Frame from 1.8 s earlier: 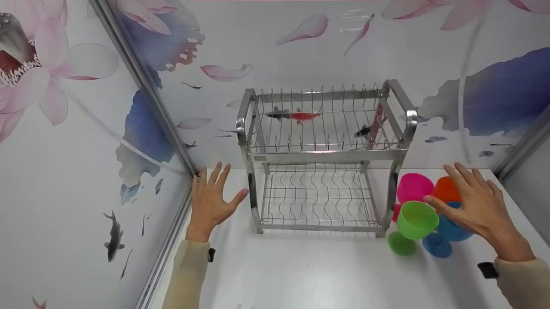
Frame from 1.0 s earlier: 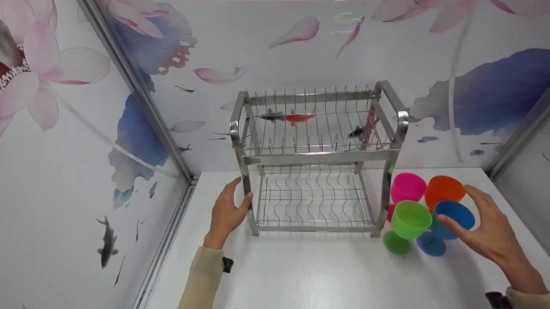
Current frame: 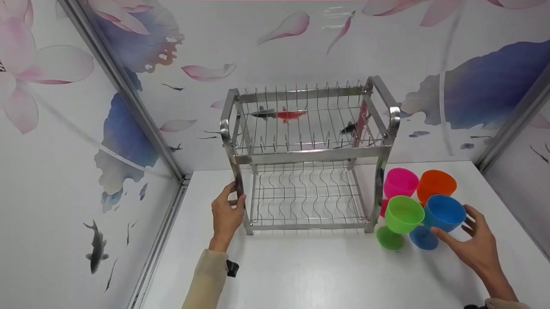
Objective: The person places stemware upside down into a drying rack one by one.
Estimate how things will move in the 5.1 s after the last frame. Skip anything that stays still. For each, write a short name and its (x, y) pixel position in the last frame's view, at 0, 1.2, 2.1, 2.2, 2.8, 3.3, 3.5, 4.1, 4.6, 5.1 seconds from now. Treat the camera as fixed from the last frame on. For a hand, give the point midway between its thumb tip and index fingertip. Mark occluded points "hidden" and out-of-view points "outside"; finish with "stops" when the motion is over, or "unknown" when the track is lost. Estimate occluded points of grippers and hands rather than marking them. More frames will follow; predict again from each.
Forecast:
blue plastic goblet: (441, 216) (440, 217) (447, 210) (447, 207) (425, 199) (401, 200) (391, 201) (371, 205) (358, 208) (352, 211)
left hand: (247, 189) (246, 189) (245, 192) (245, 193) (259, 193) (280, 199) (288, 201) (314, 204) (329, 208) (335, 210)
right hand: (452, 216) (441, 218) (450, 209) (451, 208) (428, 202) (400, 204) (390, 206) (371, 209) (358, 211) (352, 215)

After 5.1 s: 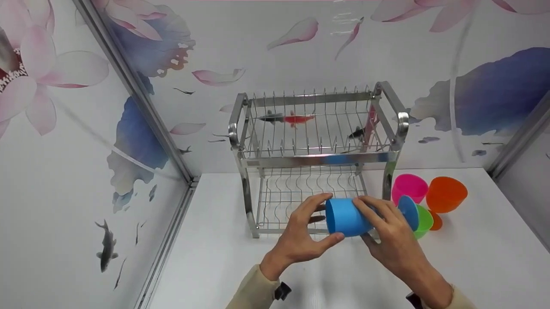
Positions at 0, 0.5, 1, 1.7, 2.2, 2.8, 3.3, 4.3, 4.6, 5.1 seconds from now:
blue plastic goblet: (358, 216) (356, 214) (353, 207) (358, 211) (360, 211) (357, 206) (366, 184) (376, 129) (372, 105) (367, 90)
left hand: (342, 215) (340, 213) (332, 209) (338, 213) (338, 213) (302, 200) (260, 188) (251, 191) stops
right hand: (359, 221) (364, 221) (368, 224) (368, 211) (372, 208) (370, 201) (375, 181) (381, 127) (375, 103) (370, 83)

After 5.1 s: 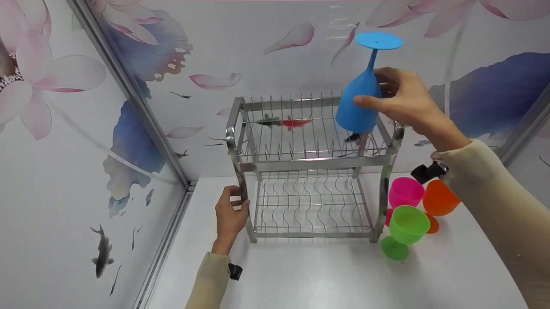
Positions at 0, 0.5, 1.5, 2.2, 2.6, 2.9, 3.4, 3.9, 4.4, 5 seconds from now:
blue plastic goblet: (363, 94) (361, 99) (360, 108) stops
right hand: (366, 87) (363, 92) (363, 101) (366, 96) (388, 102) (413, 123) (439, 172) (435, 211) (423, 227) (405, 232)

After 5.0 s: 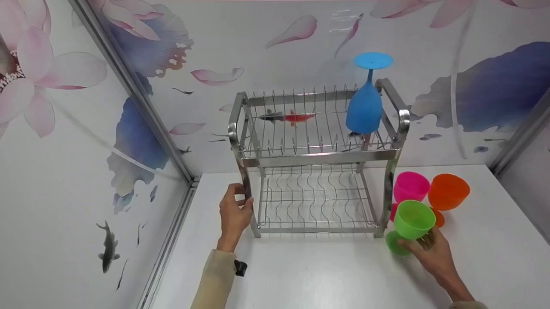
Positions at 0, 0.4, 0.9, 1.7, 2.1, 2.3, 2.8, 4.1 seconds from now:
green plastic goblet: (412, 224) (412, 222) (418, 219) (417, 219) (406, 218) (398, 217) (379, 218) (355, 222)
left hand: (254, 192) (254, 193) (253, 193) (265, 200) (287, 209) (297, 213) (312, 217) (338, 220)
right hand: (410, 227) (411, 224) (419, 218) (419, 221) (409, 222) (401, 221) (382, 221) (359, 224)

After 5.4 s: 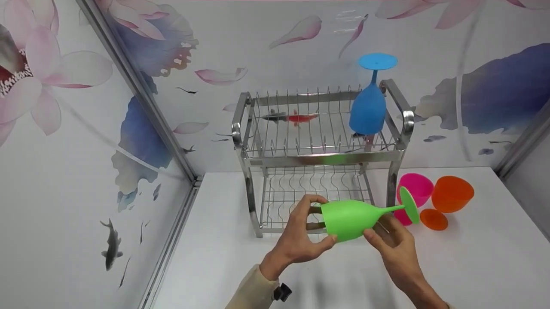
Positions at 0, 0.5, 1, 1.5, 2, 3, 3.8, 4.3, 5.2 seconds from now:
green plastic goblet: (359, 218) (361, 219) (373, 200) (377, 159) (369, 111) (336, 88) (330, 102) stops
left hand: (336, 219) (338, 220) (289, 198) (254, 192) (258, 197) stops
right hand: (370, 219) (366, 215) (379, 197) (377, 157) (364, 111) (335, 85) (329, 101) (330, 102) (341, 100)

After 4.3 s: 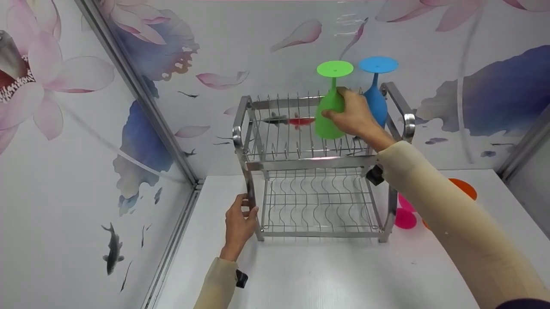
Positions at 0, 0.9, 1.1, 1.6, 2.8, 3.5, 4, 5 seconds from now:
orange plastic goblet: (462, 190) (462, 190) (462, 190) (462, 190) (462, 190) (462, 190) (462, 190) (455, 200)
right hand: (331, 105) (342, 103) (353, 106) (399, 121) (456, 190) (461, 214) (460, 207) (452, 201)

